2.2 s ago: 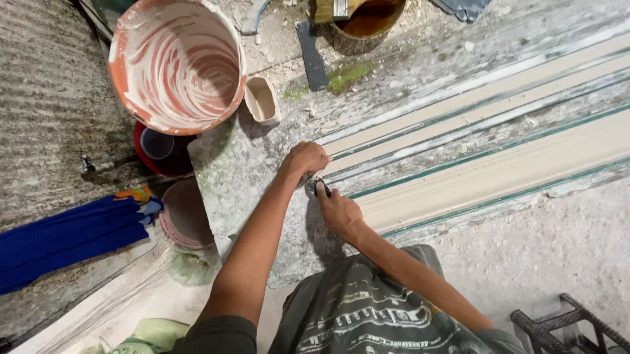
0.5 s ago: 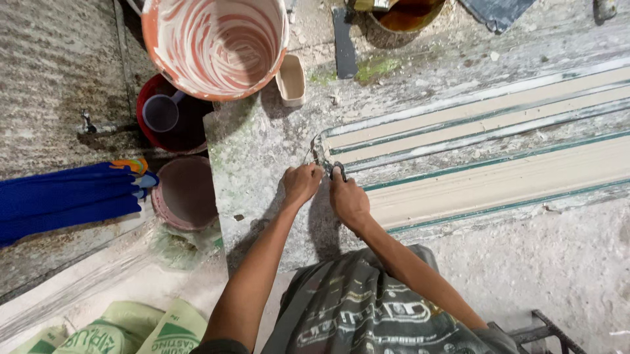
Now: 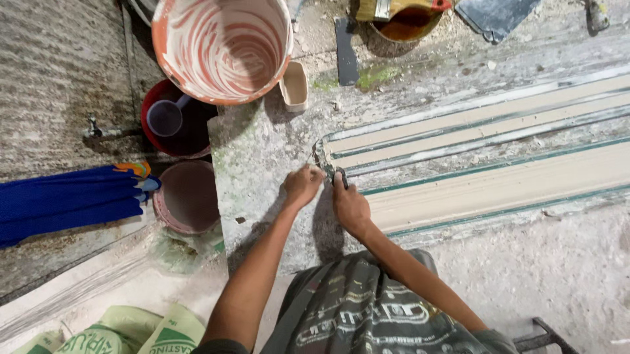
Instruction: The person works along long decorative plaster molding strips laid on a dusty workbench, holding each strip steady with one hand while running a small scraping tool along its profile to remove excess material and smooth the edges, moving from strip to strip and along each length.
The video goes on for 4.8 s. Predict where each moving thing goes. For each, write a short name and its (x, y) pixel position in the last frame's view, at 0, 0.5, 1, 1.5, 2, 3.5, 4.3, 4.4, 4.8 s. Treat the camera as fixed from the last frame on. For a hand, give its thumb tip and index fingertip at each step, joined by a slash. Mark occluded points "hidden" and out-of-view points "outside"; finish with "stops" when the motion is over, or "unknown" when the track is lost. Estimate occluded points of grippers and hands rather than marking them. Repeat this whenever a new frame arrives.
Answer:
small scraping tool with red handle: (342, 181) (341, 169) (340, 176) (330, 175) (328, 176) (353, 155) (336, 158) (329, 147) (325, 149)
left hand: (326, 170)/(320, 172) (339, 187)/(335, 192) (318, 176)/(311, 165) (338, 148)/(330, 150) (346, 144)/(340, 146) (335, 168)/(334, 169) (331, 169)/(331, 176) (332, 175)/(329, 173) (325, 172)/(320, 168)
right hand: (338, 184)/(343, 167) (338, 184)/(337, 172) (336, 182)/(336, 166) (325, 187)/(325, 167) (330, 189)/(327, 168) (345, 155)/(351, 139) (329, 163)/(332, 153) (329, 168)/(329, 153) (333, 171)/(333, 159)

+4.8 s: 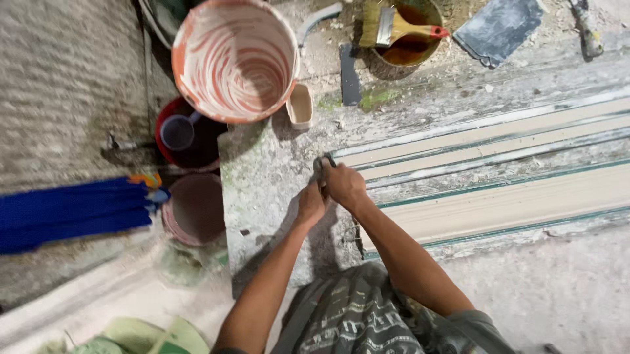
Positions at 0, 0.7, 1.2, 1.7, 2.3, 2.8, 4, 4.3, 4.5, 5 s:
small scraping tool with red handle: (330, 165) (340, 176) (337, 186) (329, 179) (343, 199) (353, 199) (375, 195) (357, 195) (342, 194) (379, 210)
left hand: (329, 188)/(325, 184) (323, 180)/(312, 184) (311, 168)/(302, 177) (315, 188)/(297, 184) (323, 185)/(314, 197) (323, 195)/(313, 202) (336, 167)/(330, 174) (333, 166)/(329, 173) (333, 165)/(329, 172) (321, 177)/(315, 186)
right hand: (337, 187)/(337, 175) (344, 191)/(343, 177) (331, 195)/(330, 174) (330, 197)/(330, 182) (346, 214)/(344, 194) (349, 219)/(348, 201) (373, 206)/(351, 196) (369, 205)/(345, 194) (360, 205)/(343, 193) (376, 215)/(366, 203)

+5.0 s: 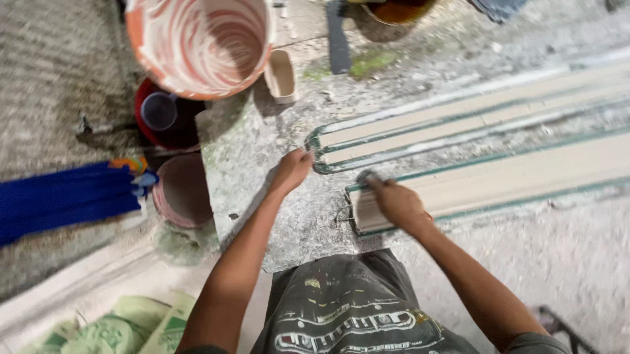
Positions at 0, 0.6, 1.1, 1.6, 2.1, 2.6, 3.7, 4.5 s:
small scraping tool with red handle: (375, 184) (376, 176) (367, 192) (424, 176) (579, 146) (543, 208) outside outside
left hand: (312, 152)/(307, 161) (273, 176)/(271, 191) (314, 166)/(311, 156) (372, 158)/(365, 144) (448, 141)/(407, 96) (433, 130)/(398, 91) outside outside
right hand: (372, 189)/(361, 177) (389, 160)/(391, 162) (393, 166)/(386, 167) (462, 150)/(451, 149) (599, 124)/(587, 131) (567, 184)/(562, 180) outside outside

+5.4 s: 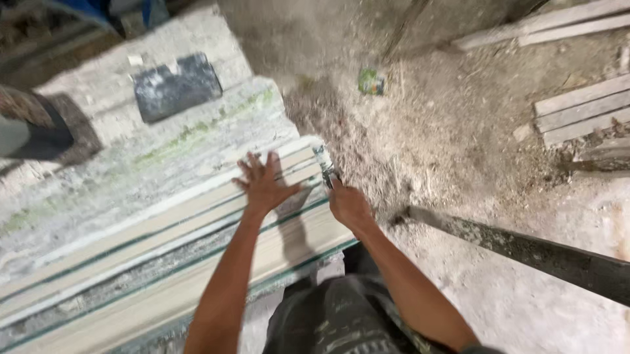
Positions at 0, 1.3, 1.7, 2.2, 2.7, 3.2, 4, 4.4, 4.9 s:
small scraping tool with red handle: (333, 183) (340, 175) (344, 185) (353, 169) (346, 189) (337, 147) (324, 148) (330, 155) (317, 144)
left hand: (304, 186)/(271, 150) (317, 181)/(284, 145) (316, 187)/(282, 143) (316, 188)/(282, 144) (315, 191)/(281, 146) (316, 191)/(283, 148) (297, 193)/(263, 152) (268, 200)/(231, 206) (255, 197)/(229, 196)
right hand: (337, 196)/(339, 179) (335, 171)/(341, 156) (335, 173)/(343, 160) (343, 181)/(354, 174) (340, 184)/(350, 170) (331, 156)/(340, 150) (312, 142)/(312, 141) (327, 159)/(306, 156) (317, 153)/(294, 154)

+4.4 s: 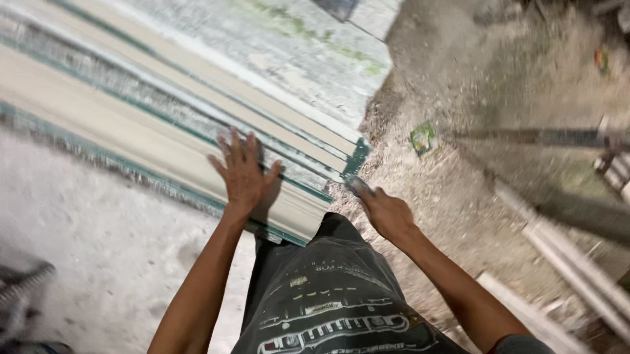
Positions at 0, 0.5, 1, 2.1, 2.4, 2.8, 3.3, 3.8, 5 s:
small scraping tool with red handle: (363, 192) (366, 175) (344, 160) (289, 118) (183, 53) (233, 75) (346, 156) (374, 148) (336, 123)
left hand: (281, 163)/(249, 132) (278, 153)/(259, 127) (277, 148)/(254, 123) (281, 145)/(252, 120) (282, 147)/(258, 122) (298, 152)/(279, 127) (293, 152)/(276, 128) (289, 153)/(269, 125) (296, 152)/(289, 124)
right hand: (358, 191)/(347, 170) (358, 180)/(341, 159) (330, 159)/(317, 142) (280, 119)/(271, 106) (202, 69)/(202, 62) (230, 81)/(226, 67) (339, 154)/(333, 138) (380, 161)/(378, 145) (327, 127)/(316, 106)

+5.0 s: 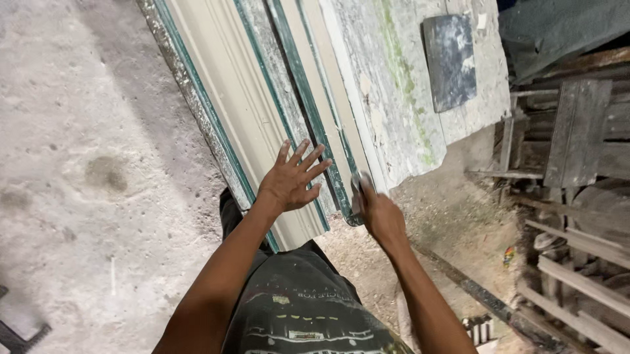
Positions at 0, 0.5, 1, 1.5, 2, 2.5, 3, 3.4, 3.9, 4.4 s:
small scraping tool with red handle: (363, 188) (350, 126) (323, 40) (328, 54) (363, 195) (333, 122) (323, 101) (362, 216) (355, 192) (383, 240)
left hand: (318, 184)/(329, 159) (322, 184)/(333, 158) (323, 188)/(331, 161) (326, 196)/(334, 165) (322, 194)/(334, 167) (314, 194)/(318, 167) (311, 196)/(311, 170) (313, 193)/(319, 165) (311, 189)/(317, 162) (312, 188)/(323, 162)
right hand: (355, 186)/(358, 164) (345, 133)/(347, 122) (325, 66)/(330, 62) (325, 66)/(328, 62) (354, 185)/(359, 168) (327, 129)/(335, 115) (326, 120)/(329, 108) (354, 218)/(358, 198) (347, 194)/(352, 176) (374, 233)/(377, 217)

